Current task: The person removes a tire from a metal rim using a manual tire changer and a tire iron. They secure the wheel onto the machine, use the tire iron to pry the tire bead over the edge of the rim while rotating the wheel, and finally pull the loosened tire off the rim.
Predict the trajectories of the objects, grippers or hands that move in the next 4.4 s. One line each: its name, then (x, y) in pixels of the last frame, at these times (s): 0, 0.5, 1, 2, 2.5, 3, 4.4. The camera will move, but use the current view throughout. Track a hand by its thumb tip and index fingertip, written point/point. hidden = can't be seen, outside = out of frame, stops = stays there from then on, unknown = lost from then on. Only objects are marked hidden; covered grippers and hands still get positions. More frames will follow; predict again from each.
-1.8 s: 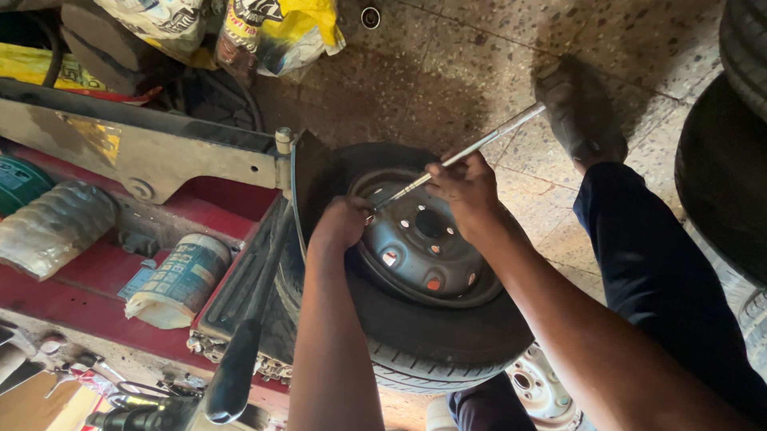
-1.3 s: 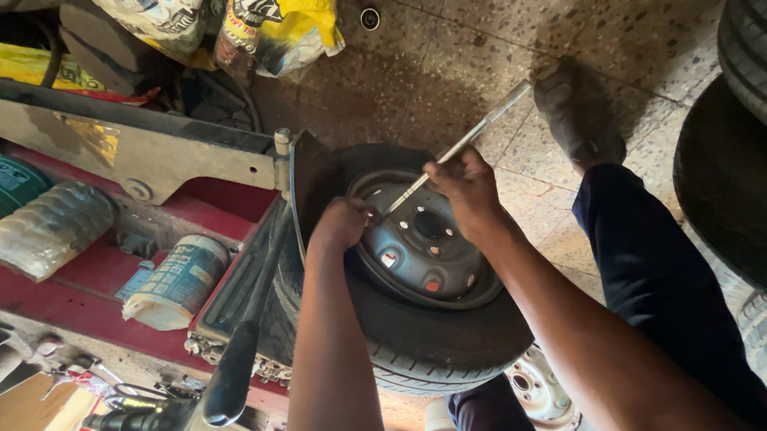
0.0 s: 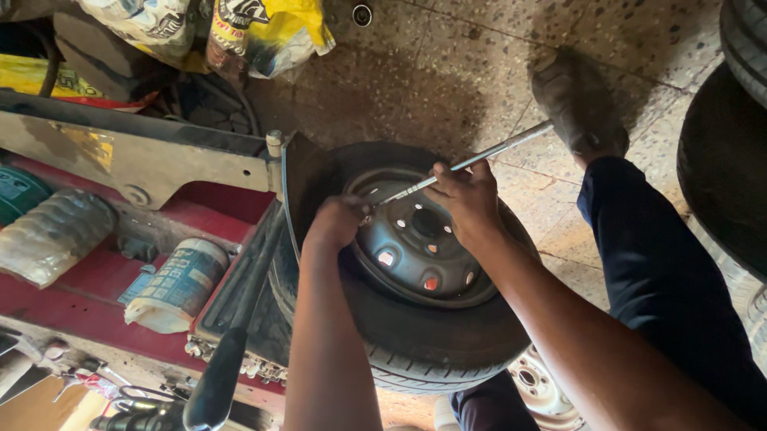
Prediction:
left hand: (366, 211)/(371, 208) (362, 209)/(366, 210) (360, 213)/(367, 211) (367, 214)/(372, 211) (368, 216)/(373, 212) (368, 216)/(372, 210) (434, 178)/(435, 176)
right hand: (435, 169)/(449, 161) (436, 170)/(449, 161) (434, 172)/(448, 167) (433, 170)/(446, 158) (432, 166)/(447, 156) (431, 166)/(441, 157) (453, 156)/(460, 147)

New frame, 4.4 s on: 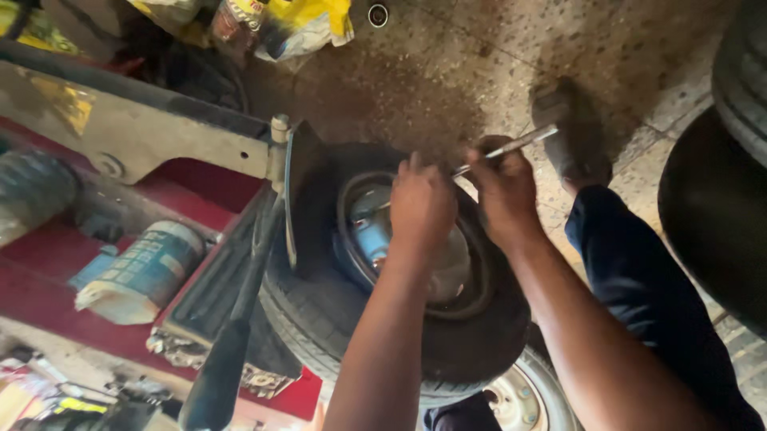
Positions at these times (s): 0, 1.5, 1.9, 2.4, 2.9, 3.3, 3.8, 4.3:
long silver metal rod: (465, 169) (446, 179) (444, 184) (448, 179) (449, 179) (432, 189) (421, 197) (414, 188)
left hand: (444, 178)/(443, 176) (465, 171)/(465, 176) (458, 169)/(461, 171) (472, 180)/(467, 175) (465, 175)/(457, 176) (480, 174)/(467, 178) (473, 177)/(463, 183) (469, 167)/(465, 163)
right hand: (466, 156)/(473, 147) (494, 152)/(498, 140) (488, 153)/(502, 140) (499, 144)/(511, 136) (496, 150)/(501, 149) (501, 135)/(519, 162) (477, 161)/(504, 174) (477, 146)/(490, 167)

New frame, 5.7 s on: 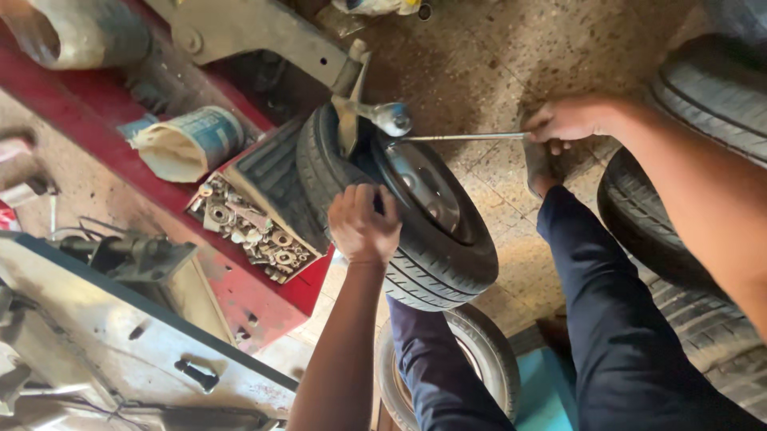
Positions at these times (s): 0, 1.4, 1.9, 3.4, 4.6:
long silver metal rod: (473, 136) (445, 128) (448, 128) (453, 127) (445, 122)
right hand: (533, 138)/(529, 139) (493, 130)/(487, 123) (488, 131)/(484, 121) (480, 139)/(471, 127) (474, 138)/(467, 122)

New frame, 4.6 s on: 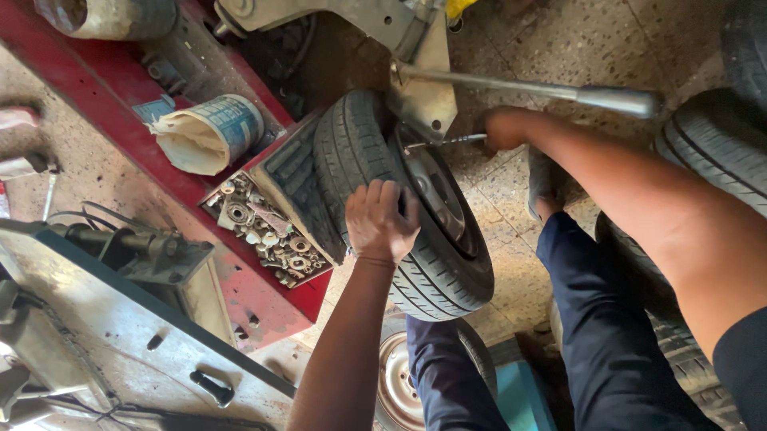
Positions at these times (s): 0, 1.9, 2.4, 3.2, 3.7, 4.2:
black tire on steel rim: (405, 210) (403, 276) (401, 273) (399, 256) (414, 246) (417, 239)
long silver metal rod: (461, 140) (147, 395) stops
left hand: (407, 191)/(398, 198) (467, 294)/(421, 260) (462, 300)/(415, 260) (436, 338)/(383, 312) (442, 346)/(385, 325) (440, 345)/(384, 322)

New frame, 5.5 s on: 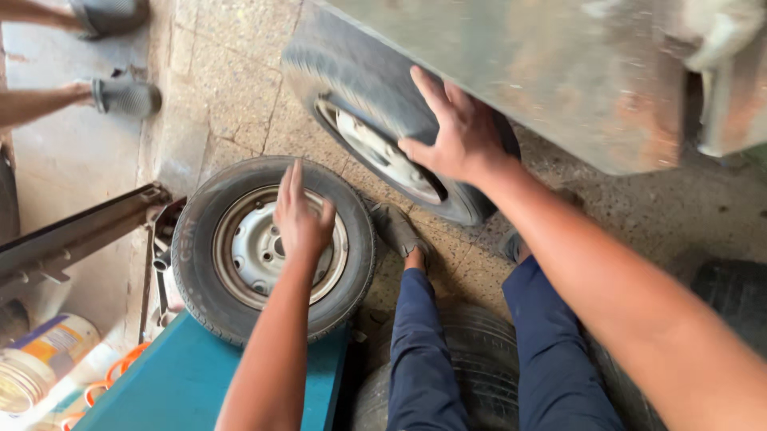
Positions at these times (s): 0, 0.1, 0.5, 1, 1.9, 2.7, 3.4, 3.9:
black tire on steel rim: (395, 126) (378, 109) (369, 94) (366, 105) (342, 78) (463, 73) (615, 67) (615, 67)
tire on silver-white rim: (273, 249) (273, 249) (273, 249) (259, 237) (317, 240) (494, 184) (615, 100) (629, 90)
left hand: (325, 204)/(295, 164) (297, 229)/(270, 202) (184, 275)/(173, 284) (154, 249)/(175, 255) (325, 277)/(269, 241) (598, 124)/(586, 98) (744, 75)/(647, 59) (738, 12)/outside
right hand: (408, 148)/(424, 66) (400, 137)/(413, 56) (422, 89)/(427, 31) (426, 100)/(437, 54) (403, 60)/(409, 5) (587, 223)/(602, 205) (743, 105)/(741, 86) (746, 115)/outside

